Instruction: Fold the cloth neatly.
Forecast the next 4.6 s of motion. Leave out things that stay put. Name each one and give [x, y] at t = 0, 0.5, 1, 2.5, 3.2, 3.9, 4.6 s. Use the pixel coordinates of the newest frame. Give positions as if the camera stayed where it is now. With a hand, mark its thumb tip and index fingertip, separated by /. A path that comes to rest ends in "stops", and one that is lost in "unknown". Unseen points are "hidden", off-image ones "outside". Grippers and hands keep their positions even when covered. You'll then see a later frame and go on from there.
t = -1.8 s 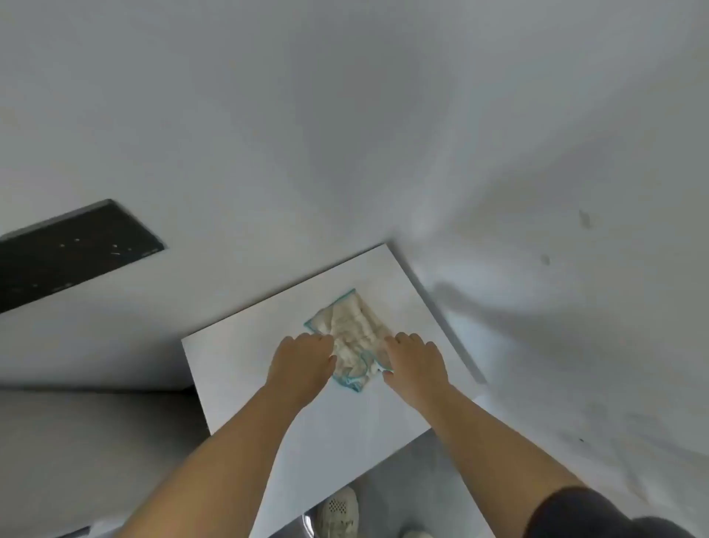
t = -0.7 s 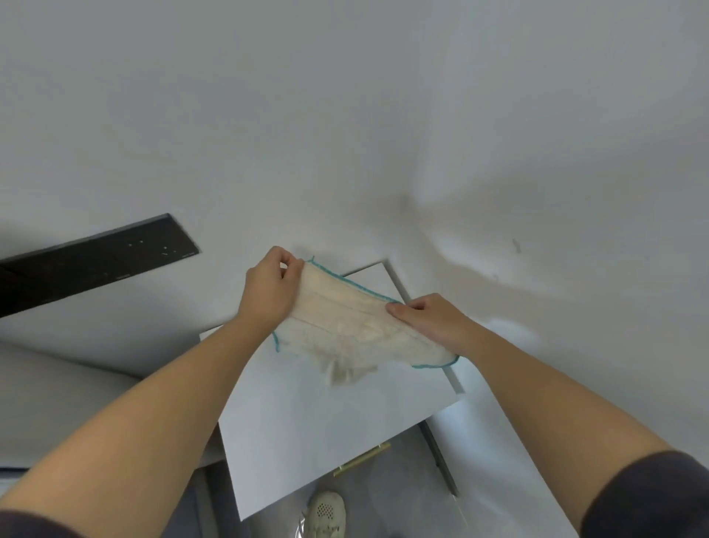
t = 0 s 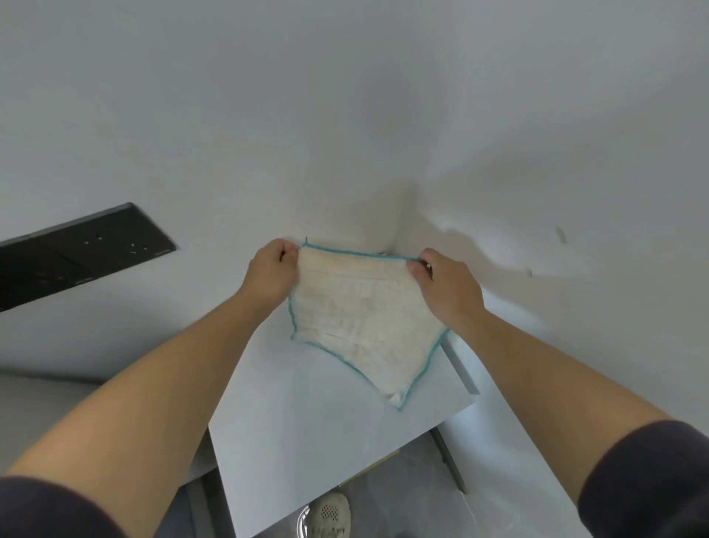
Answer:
cream cloth with teal trim: [363, 316] [337, 297] [340, 374] [335, 348] [336, 308] [346, 397] [345, 383]
left hand: [288, 250]/[301, 258] [259, 271]/[270, 283] [261, 401]/[268, 412] [292, 349]/[306, 322] [296, 296]/[289, 293] [303, 442]/[314, 438] [309, 390]/[309, 390]
right hand: [414, 258]/[421, 274] [400, 296]/[416, 311] [396, 396]/[396, 401] [329, 311]/[311, 289] [373, 265]/[365, 266] [388, 426]/[382, 428] [386, 378]/[388, 377]

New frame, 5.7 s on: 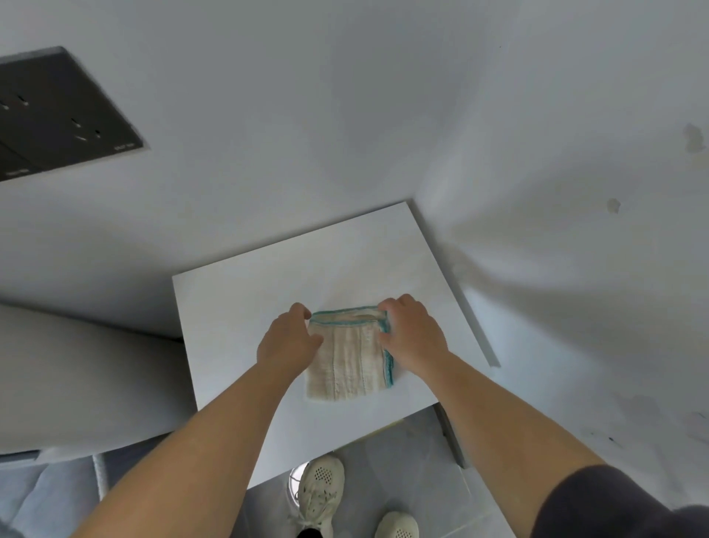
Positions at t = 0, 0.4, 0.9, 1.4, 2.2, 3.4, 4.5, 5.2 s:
cream cloth with teal trim: [349, 353] [347, 350] [348, 351] [381, 300] hidden hidden hidden hidden
left hand: [317, 333]/[307, 315] [312, 313]/[314, 312] [322, 325]/[311, 310] [337, 286]/[333, 282] unknown
right hand: [381, 326]/[378, 305] [361, 325]/[358, 302] [368, 321]/[375, 307] [422, 295]/[429, 291] unknown

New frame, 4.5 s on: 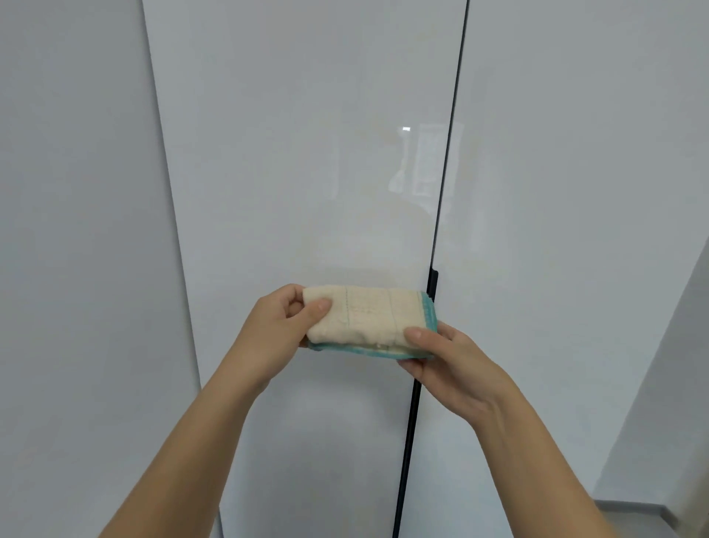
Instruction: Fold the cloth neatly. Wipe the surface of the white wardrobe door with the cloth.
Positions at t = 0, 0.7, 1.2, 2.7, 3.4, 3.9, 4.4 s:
cream cloth with teal trim: [369, 322] [389, 190] [412, 39] outside outside outside outside
left hand: [326, 300]/[327, 308] [336, 206]/[333, 195] [268, 46]/[266, 16] outside outside outside outside
right hand: [399, 331]/[391, 314] [401, 190]/[405, 174] [423, 4]/[417, 6] outside outside outside outside

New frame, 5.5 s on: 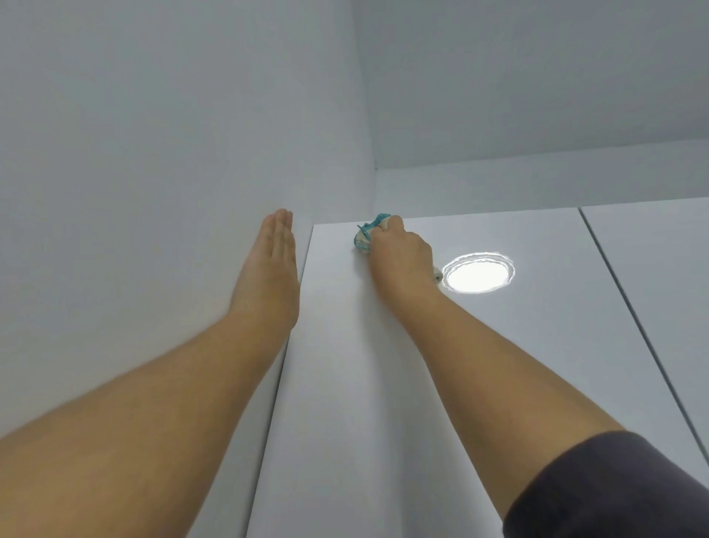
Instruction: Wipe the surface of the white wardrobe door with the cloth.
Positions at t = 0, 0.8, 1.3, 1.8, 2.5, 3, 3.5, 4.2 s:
cream cloth with teal trim: [379, 241] [343, 292] [530, 250] [525, 265] [315, 292] [370, 316] [563, 299] [511, 316]
left hand: [291, 272]/[295, 222] [290, 277]/[297, 229] [286, 297]/[295, 250] [275, 315]/[286, 256] [272, 312]/[284, 253] [276, 314]/[288, 256] [294, 339]/[302, 285] [266, 356]/[283, 296]
right hand: [396, 248]/[385, 237] [358, 300]/[338, 287] [552, 271]/[542, 250] [539, 291]/[532, 272] [330, 301]/[321, 288] [406, 365]/[384, 334] [595, 333]/[578, 303] [522, 346]/[515, 321]

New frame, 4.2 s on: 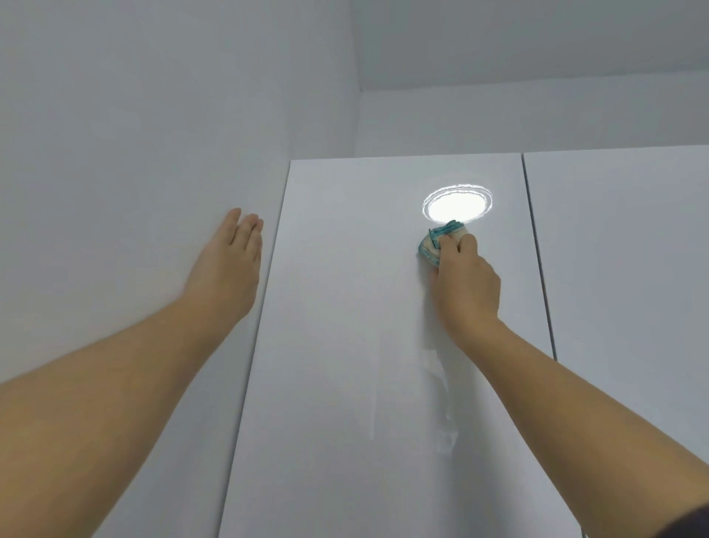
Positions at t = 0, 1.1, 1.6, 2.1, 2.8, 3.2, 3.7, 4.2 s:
cream cloth with teal trim: [445, 245] [281, 281] [278, 388] [345, 249] [360, 372] [394, 257] [413, 431] [445, 256]
left hand: [253, 272]/[265, 226] [252, 267]/[260, 221] [254, 269]/[262, 227] [258, 274]/[268, 232] [266, 294]/[302, 263] [267, 293]/[303, 260] [318, 284]/[348, 251] [331, 293]/[371, 267]
right hand: [450, 267]/[449, 249] [285, 286]/[279, 278] [316, 403]/[292, 393] [356, 263]/[343, 247] [383, 359]/[360, 365] [414, 266]/[392, 254] [430, 420]/[408, 425] [468, 259]/[443, 246]

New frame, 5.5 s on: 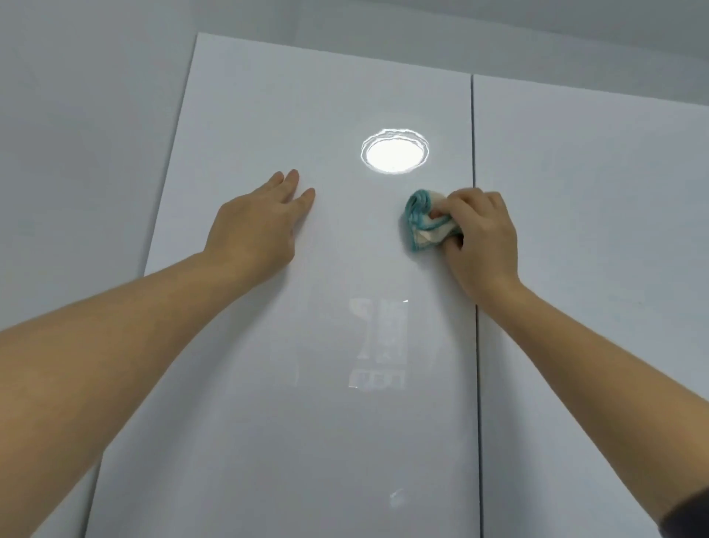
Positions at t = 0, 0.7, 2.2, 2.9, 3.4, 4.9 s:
cream cloth with teal trim: [434, 220] [409, 447] [289, 239] [225, 278] [178, 250] [128, 444]
left hand: [278, 216]/[309, 177] [240, 227]/[269, 186] [175, 212]/[215, 183] [166, 205]/[211, 184] [178, 185]/[183, 164] [188, 257]/[206, 228]
right hand: [456, 235]/[438, 215] [423, 418]/[407, 427] [316, 253]/[300, 233] [266, 273]/[238, 268] [225, 256]/[197, 249] [162, 424]/[147, 438]

